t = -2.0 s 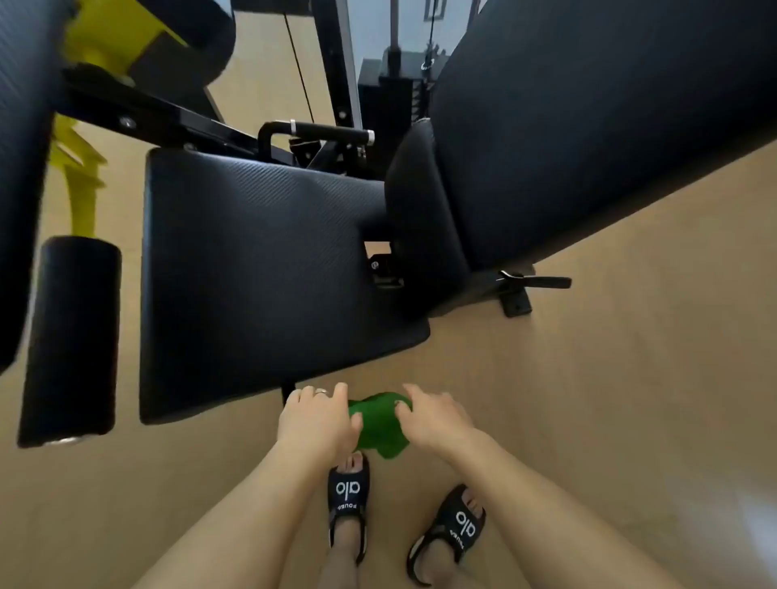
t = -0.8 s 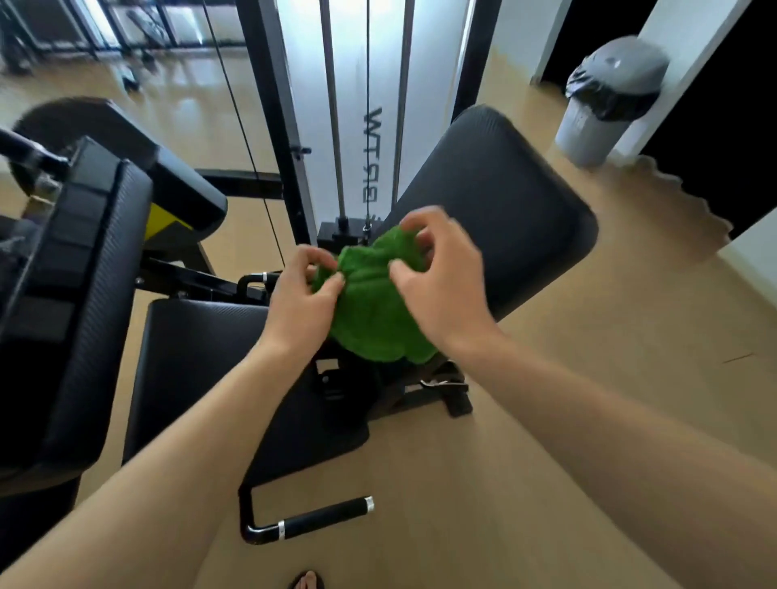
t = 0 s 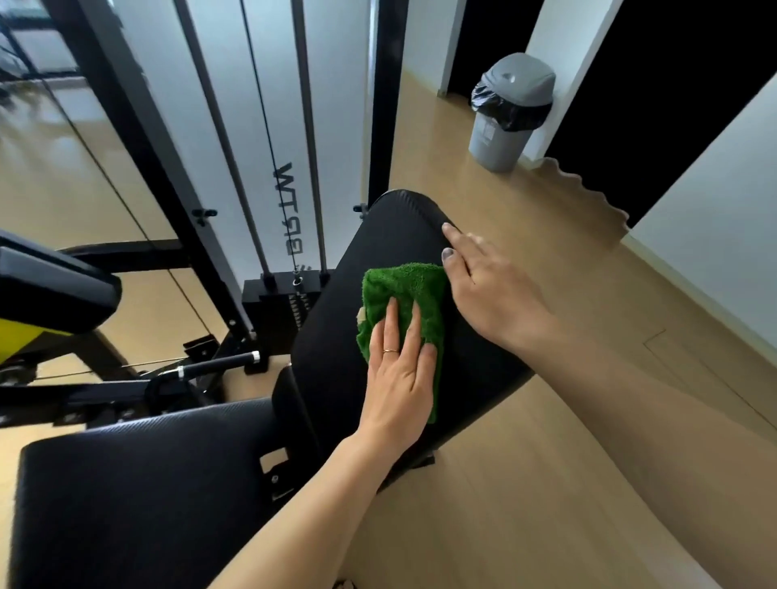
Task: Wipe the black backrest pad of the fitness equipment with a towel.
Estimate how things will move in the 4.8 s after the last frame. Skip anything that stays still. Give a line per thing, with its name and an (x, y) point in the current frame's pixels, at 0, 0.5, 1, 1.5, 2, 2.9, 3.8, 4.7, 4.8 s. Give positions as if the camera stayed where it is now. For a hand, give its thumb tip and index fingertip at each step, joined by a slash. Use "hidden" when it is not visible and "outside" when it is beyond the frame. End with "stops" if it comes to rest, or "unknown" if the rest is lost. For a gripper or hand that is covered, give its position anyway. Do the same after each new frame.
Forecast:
green towel: (403, 318) (408, 221) (436, 247) (410, 202) (438, 242) (459, 248) (525, 325) (432, 214) (427, 204)
left hand: (425, 342)/(417, 299) (423, 223)/(439, 191) (451, 293)/(473, 253) (437, 224)/(451, 221) (460, 202)/(464, 218) (489, 255)/(495, 263) (542, 334)/(537, 336) (423, 193)/(430, 196) (418, 190)/(427, 195)
right hand: (447, 249)/(443, 222) (475, 196)/(461, 215) (503, 194)/(460, 220) (505, 220)/(459, 243) (547, 260)/(495, 279) (558, 280)/(499, 283) (584, 307)/(523, 293) (488, 229)/(467, 227) (495, 229)/(469, 228)

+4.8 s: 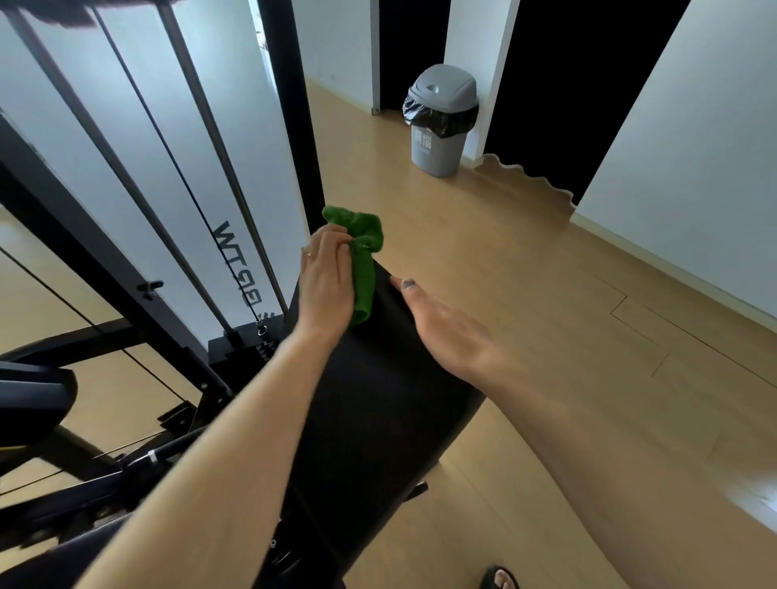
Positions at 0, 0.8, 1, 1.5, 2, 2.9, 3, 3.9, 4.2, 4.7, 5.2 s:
green towel: (352, 255) (307, 285) (370, 372) (337, 301) (420, 425) (418, 439) (412, 432) (405, 450) (321, 378) (437, 403) (365, 488)
left hand: (340, 245)/(351, 245) (303, 276)/(304, 281) (370, 361)/(372, 366) (337, 293)/(342, 303) (420, 426)/(428, 435) (405, 421)/(422, 443) (404, 420)/(421, 441) (393, 434)/(405, 454) (309, 354)/(320, 371) (441, 401)/(443, 418) (356, 484)/(370, 498)
right hand: (413, 275)/(394, 272) (409, 276)/(391, 267) (409, 277)/(391, 268) (407, 277)/(394, 269) (418, 299)/(396, 281) (408, 308)/(397, 282) (404, 312)/(398, 281) (394, 311)/(393, 278) (390, 299)/(388, 272) (413, 299)/(394, 282) (397, 306)/(391, 282)

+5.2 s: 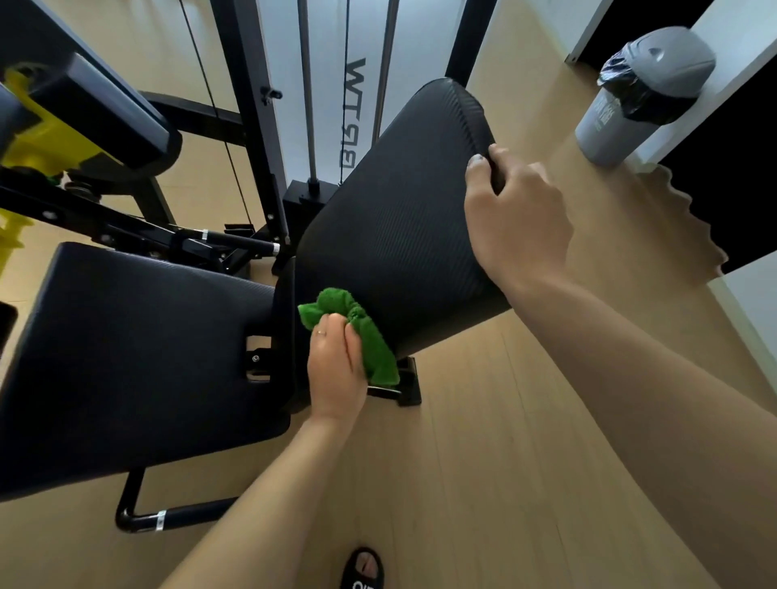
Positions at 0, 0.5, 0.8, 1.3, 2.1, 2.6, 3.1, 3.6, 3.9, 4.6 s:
green towel: (350, 333) (411, 283) (328, 327) (347, 274) (333, 225) (405, 136) (399, 129) (331, 202) (396, 183) (381, 241)
left hand: (344, 323)/(349, 344) (387, 269)/(394, 298) (330, 291)/(340, 313) (337, 253)/(342, 275) (327, 201)/(329, 217) (404, 87)/(409, 111) (404, 88)/(401, 110) (333, 175)/(334, 193) (395, 177)/(391, 198) (412, 251)/(420, 251)
right hand: (487, 156)/(495, 141) (498, 159)/(489, 160) (455, 169)/(485, 143) (438, 119)/(471, 89) (431, 71)/(438, 101) (444, 54)/(433, 93) (440, 50)/(430, 94) (428, 55)/(434, 98) (434, 45)/(436, 98) (424, 206)/(435, 167)

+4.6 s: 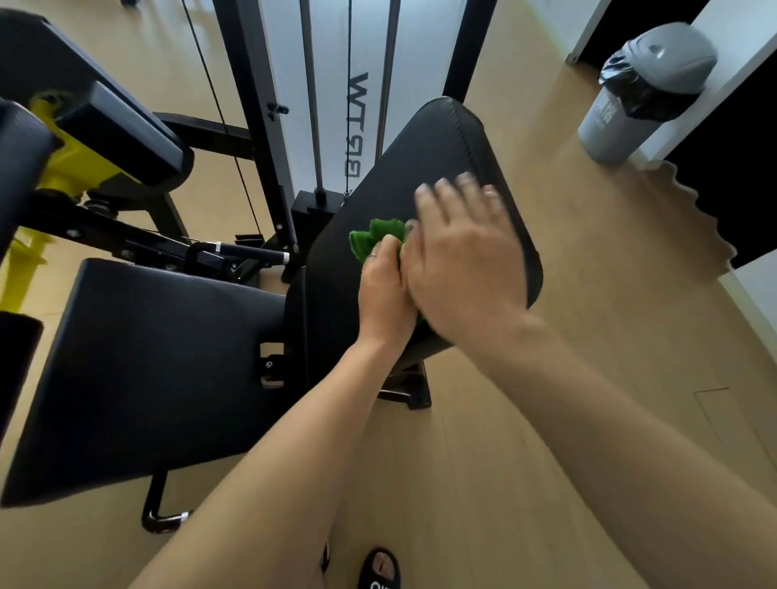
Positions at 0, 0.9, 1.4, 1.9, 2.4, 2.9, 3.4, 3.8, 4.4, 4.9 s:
green towel: (386, 249) (314, 315) (295, 263) (292, 345) (291, 345) (290, 297) (299, 268) (292, 316) (317, 229) (301, 356)
left hand: (416, 257)/(423, 256) (224, 353)/(209, 325) (213, 411)/(199, 379) (216, 407)/(198, 373) (214, 405)/(197, 373) (210, 402)/(197, 374) (211, 401)/(196, 373) (210, 401)/(197, 374) (215, 403)/(200, 375) (275, 427)/(264, 403)
right hand: (425, 215)/(435, 178) (307, 330)/(312, 292) (297, 267)/(303, 239) (289, 346)/(294, 316) (294, 362)/(293, 330) (294, 320)/(298, 289) (305, 268)/(317, 253) (295, 315)/(302, 294) (325, 229)/(338, 212) (312, 368)/(305, 331)

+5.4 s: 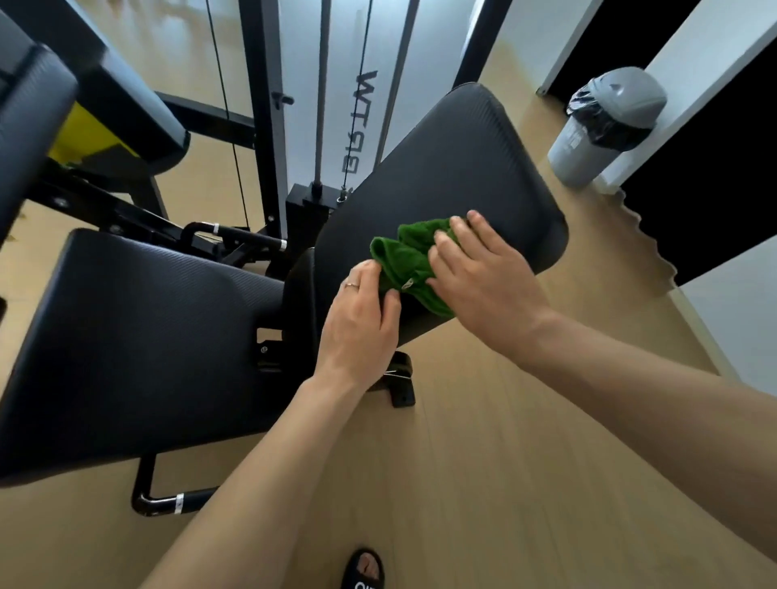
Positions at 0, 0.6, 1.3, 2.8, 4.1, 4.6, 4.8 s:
green towel: (420, 264) (364, 299) (311, 343) (290, 263) (279, 283) (273, 364) (276, 312)
left hand: (391, 288)/(388, 271) (352, 284)/(372, 292) (224, 357)/(214, 344) (216, 379)/(199, 350) stops
right hand: (433, 271)/(442, 236) (375, 316)/(373, 279) (313, 358)/(299, 329) (300, 267)/(306, 241) (286, 283)/(289, 263) (278, 366)/(278, 357) (284, 310)/(284, 297)

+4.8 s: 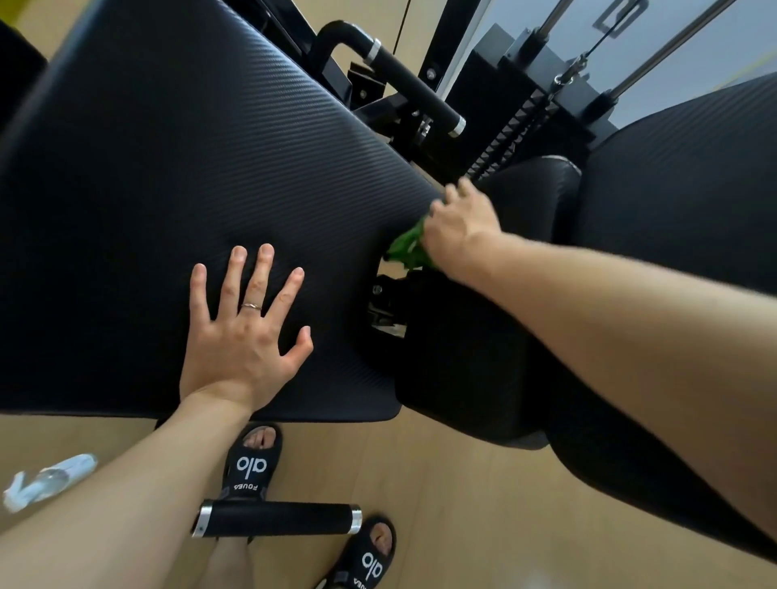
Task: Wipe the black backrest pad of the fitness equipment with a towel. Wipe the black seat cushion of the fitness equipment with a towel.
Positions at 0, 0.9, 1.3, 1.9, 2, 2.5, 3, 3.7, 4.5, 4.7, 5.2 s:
green towel: (420, 242) (474, 282) (518, 207) (498, 175) (499, 176) (456, 182) (392, 324) (514, 186) outside outside hidden
left hand: (304, 325)/(291, 265) (305, 325)/(293, 265) (305, 326)/(290, 264) (303, 327)/(292, 266) (304, 327)/(291, 268) (302, 326)/(291, 265) (304, 326)/(292, 266) (302, 327)/(290, 267) outside/(614, 559) outside unknown
right hand: (437, 245)/(439, 220) (518, 257)/(529, 217) (515, 273)/(538, 218) (527, 176)/(559, 136) (498, 211)/(544, 165) (458, 209)/(477, 172) (404, 346)/(399, 314) (520, 233)/(552, 179) (685, 562)/(580, 549) outside unknown

